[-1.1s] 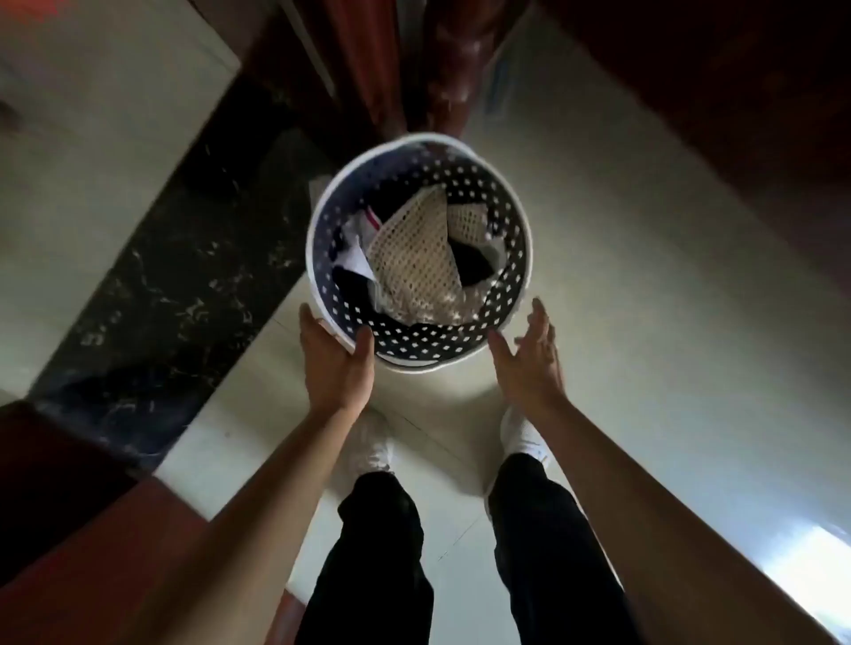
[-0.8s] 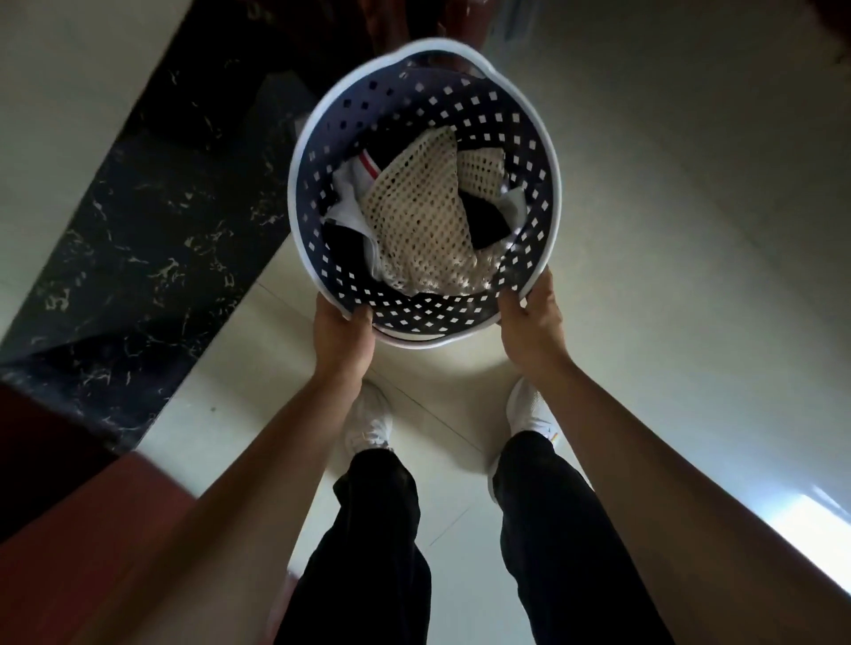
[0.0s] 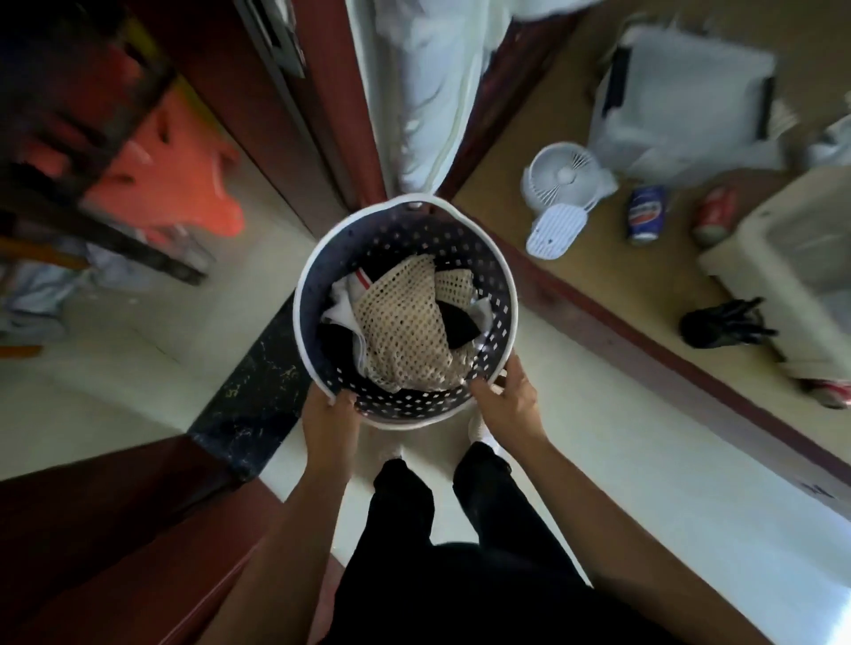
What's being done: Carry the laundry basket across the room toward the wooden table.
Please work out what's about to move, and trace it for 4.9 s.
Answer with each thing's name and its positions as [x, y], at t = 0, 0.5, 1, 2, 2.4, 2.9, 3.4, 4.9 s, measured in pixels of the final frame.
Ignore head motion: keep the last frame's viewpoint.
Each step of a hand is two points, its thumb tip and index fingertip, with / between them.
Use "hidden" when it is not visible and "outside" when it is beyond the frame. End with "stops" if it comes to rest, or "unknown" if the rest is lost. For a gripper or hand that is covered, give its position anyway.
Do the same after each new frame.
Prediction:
perforated laundry basket with clothes: [406, 313] [476, 277] outside outside hidden hidden hidden outside
left hand: [350, 398]/[350, 382] [351, 355]/[357, 322] [687, 636]/[718, 550] outside outside outside outside outside
right hand: [472, 377]/[483, 349] [562, 429]/[599, 335] outside outside outside outside outside outside

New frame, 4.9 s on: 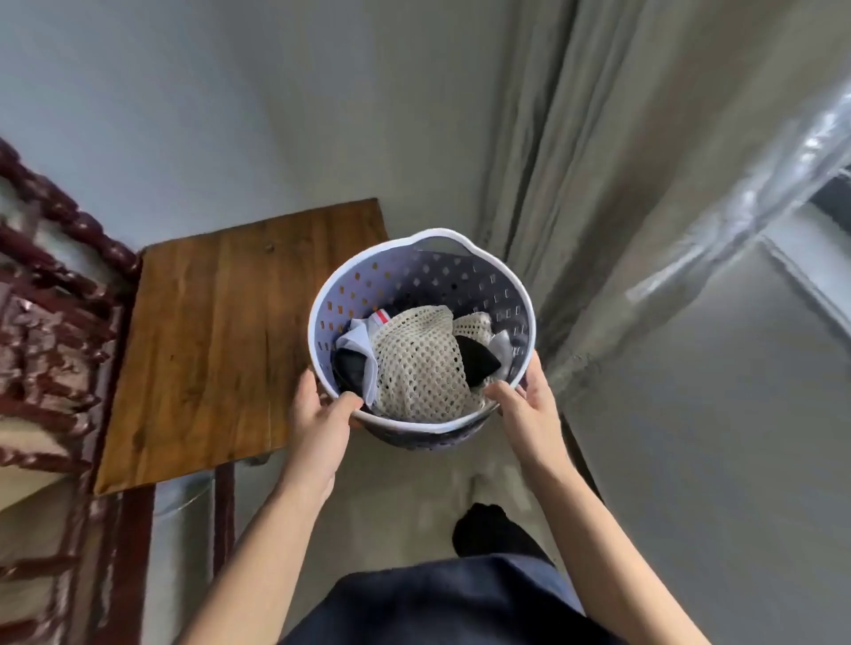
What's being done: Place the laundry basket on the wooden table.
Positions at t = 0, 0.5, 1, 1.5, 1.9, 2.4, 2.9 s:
perforated laundry basket with clothes: [422, 338] [283, 264] [261, 240] [266, 244] [235, 197] [213, 196] [166, 210]
left hand: [357, 399]/[348, 365] [257, 329]/[237, 307] [227, 296]/[212, 277] [257, 301]/[243, 297] [193, 245]/[187, 237] [208, 242]/[194, 255] [143, 261]/[133, 253]
right hand: [489, 396]/[494, 338] [349, 272]/[336, 243] [304, 261]/[318, 243] [319, 222]/[327, 207] [296, 209]/[311, 192] [256, 195]/[293, 187] [204, 225]/[234, 191]

